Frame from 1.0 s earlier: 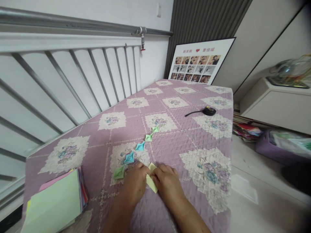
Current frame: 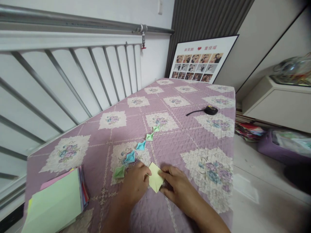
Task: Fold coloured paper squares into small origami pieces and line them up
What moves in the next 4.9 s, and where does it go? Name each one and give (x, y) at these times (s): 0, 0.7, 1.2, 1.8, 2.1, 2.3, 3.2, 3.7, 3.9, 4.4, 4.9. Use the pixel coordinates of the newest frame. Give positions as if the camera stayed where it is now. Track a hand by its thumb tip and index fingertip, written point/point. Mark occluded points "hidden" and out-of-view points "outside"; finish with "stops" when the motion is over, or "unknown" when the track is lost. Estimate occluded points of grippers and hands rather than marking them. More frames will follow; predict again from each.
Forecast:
yellow origami paper: (155, 177) (155, 177) (155, 174) (157, 170) (156, 171) (156, 175) (158, 169) (155, 168) (155, 169) (163, 185) (158, 180)
left hand: (145, 176)/(151, 176) (148, 184)/(152, 176) (149, 181)/(150, 177) (149, 172)/(155, 174) (151, 171)/(153, 164) (153, 171)/(152, 163) (158, 172)/(158, 166) (158, 171)/(156, 165) (157, 172)/(157, 166) (158, 183)/(160, 179) (151, 170)/(153, 163)
right hand: (164, 188)/(157, 177) (160, 181)/(158, 175) (161, 183)/(157, 176) (160, 177)/(156, 172) (158, 175)/(156, 180) (156, 176)/(151, 174) (161, 170)/(163, 158) (163, 172)/(161, 157) (163, 172)/(161, 157) (163, 171)/(161, 165) (165, 174)/(164, 175)

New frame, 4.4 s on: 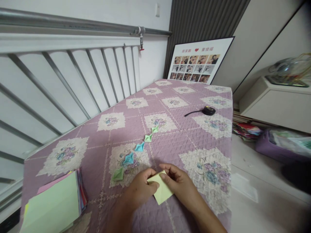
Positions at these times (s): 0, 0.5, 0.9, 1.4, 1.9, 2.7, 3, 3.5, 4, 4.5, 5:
yellow origami paper: (161, 187) (157, 182) stops
left hand: (157, 184)/(159, 181) (149, 172)/(151, 165) (148, 178)/(156, 178) (152, 190)/(157, 180) (152, 189)/(156, 181) (150, 176)/(148, 181) (150, 176)/(147, 180) (148, 175)/(148, 176) (149, 178)/(157, 179) (150, 177)/(157, 176) (152, 177)/(160, 178)
right hand: (161, 173)/(159, 167) (164, 175)/(162, 176) (164, 175)/(163, 179) (168, 193)/(158, 178) (163, 183)/(161, 183) (162, 174)/(166, 178) (163, 173)/(167, 179) (164, 173)/(167, 176) (162, 174)/(167, 176) (167, 175)/(169, 175) (167, 191)/(159, 182)

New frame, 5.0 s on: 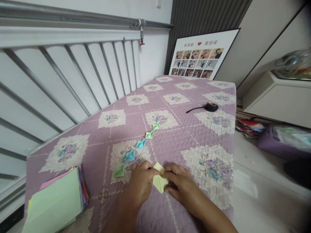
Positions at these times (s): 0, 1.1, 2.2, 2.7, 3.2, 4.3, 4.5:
left hand: (153, 173)/(161, 174) (153, 178)/(161, 175) stops
right hand: (169, 188)/(161, 179) (167, 194)/(161, 177) (164, 191)/(161, 178) (163, 191)/(161, 179) (164, 186)/(163, 180) (164, 172)/(167, 175) (164, 171)/(168, 175)

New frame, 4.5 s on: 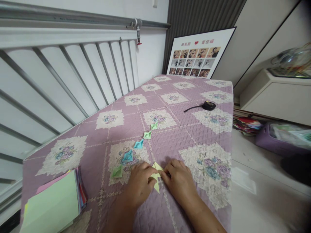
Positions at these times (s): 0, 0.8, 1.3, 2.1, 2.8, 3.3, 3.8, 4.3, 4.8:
left hand: (152, 179)/(159, 174) (152, 178)/(159, 168) (152, 178)/(159, 170) (152, 180)/(158, 171) (153, 178)/(158, 168) (153, 173)/(158, 172) (153, 170)/(155, 169) (151, 168)/(151, 173) (150, 167)/(147, 175)
right hand: (162, 171)/(166, 175) (165, 170)/(169, 173) (162, 174)/(158, 174) (161, 175)/(159, 175) (163, 171)/(161, 173) (162, 172)/(159, 174) (159, 172)/(162, 180) (160, 173)/(164, 180) (158, 175)/(162, 183)

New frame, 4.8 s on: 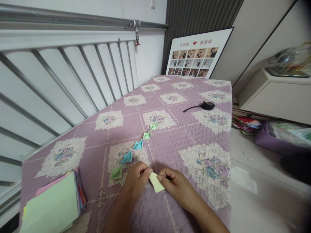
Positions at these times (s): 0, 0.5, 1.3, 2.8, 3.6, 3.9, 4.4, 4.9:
yellow origami paper: (156, 182) (156, 175) (155, 171) (159, 179) (156, 174) (157, 171) (157, 173) (159, 178)
left hand: (150, 168)/(147, 176) (154, 172)/(154, 171) (156, 178)/(158, 177) (155, 180)/(155, 183) (153, 173)/(152, 176) (153, 173)/(150, 178) (152, 170)/(151, 176) (154, 175)/(152, 179)
right hand: (157, 175)/(161, 184) (159, 170)/(162, 179) (159, 170)/(163, 179) (157, 170)/(161, 177) (157, 170)/(161, 176) (158, 169)/(163, 177) (161, 168)/(161, 175) (163, 172)/(160, 176)

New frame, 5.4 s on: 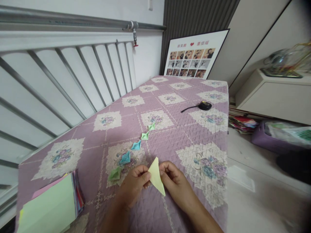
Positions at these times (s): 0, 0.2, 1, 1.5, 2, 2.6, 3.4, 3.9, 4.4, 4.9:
yellow origami paper: (156, 176) (154, 174) (158, 184) (158, 188) (160, 188) (157, 182) (155, 171) (155, 174) (156, 174) (158, 173)
left hand: (152, 173)/(150, 178) (150, 172)/(149, 176) (153, 183)/(159, 172) (153, 179)/(158, 174) (154, 185)/(154, 182) (152, 179)/(150, 182) (157, 177)/(155, 164) (157, 179)/(156, 179) (157, 178)/(160, 177) (158, 178)/(159, 181)
right hand: (158, 168)/(158, 173) (158, 173)/(152, 176) (162, 189)/(161, 186) (161, 191)/(160, 190) (161, 188)/(162, 189) (161, 177)/(163, 185) (158, 170)/(158, 165) (157, 168)/(157, 174) (160, 164)/(161, 172) (155, 167)/(157, 172)

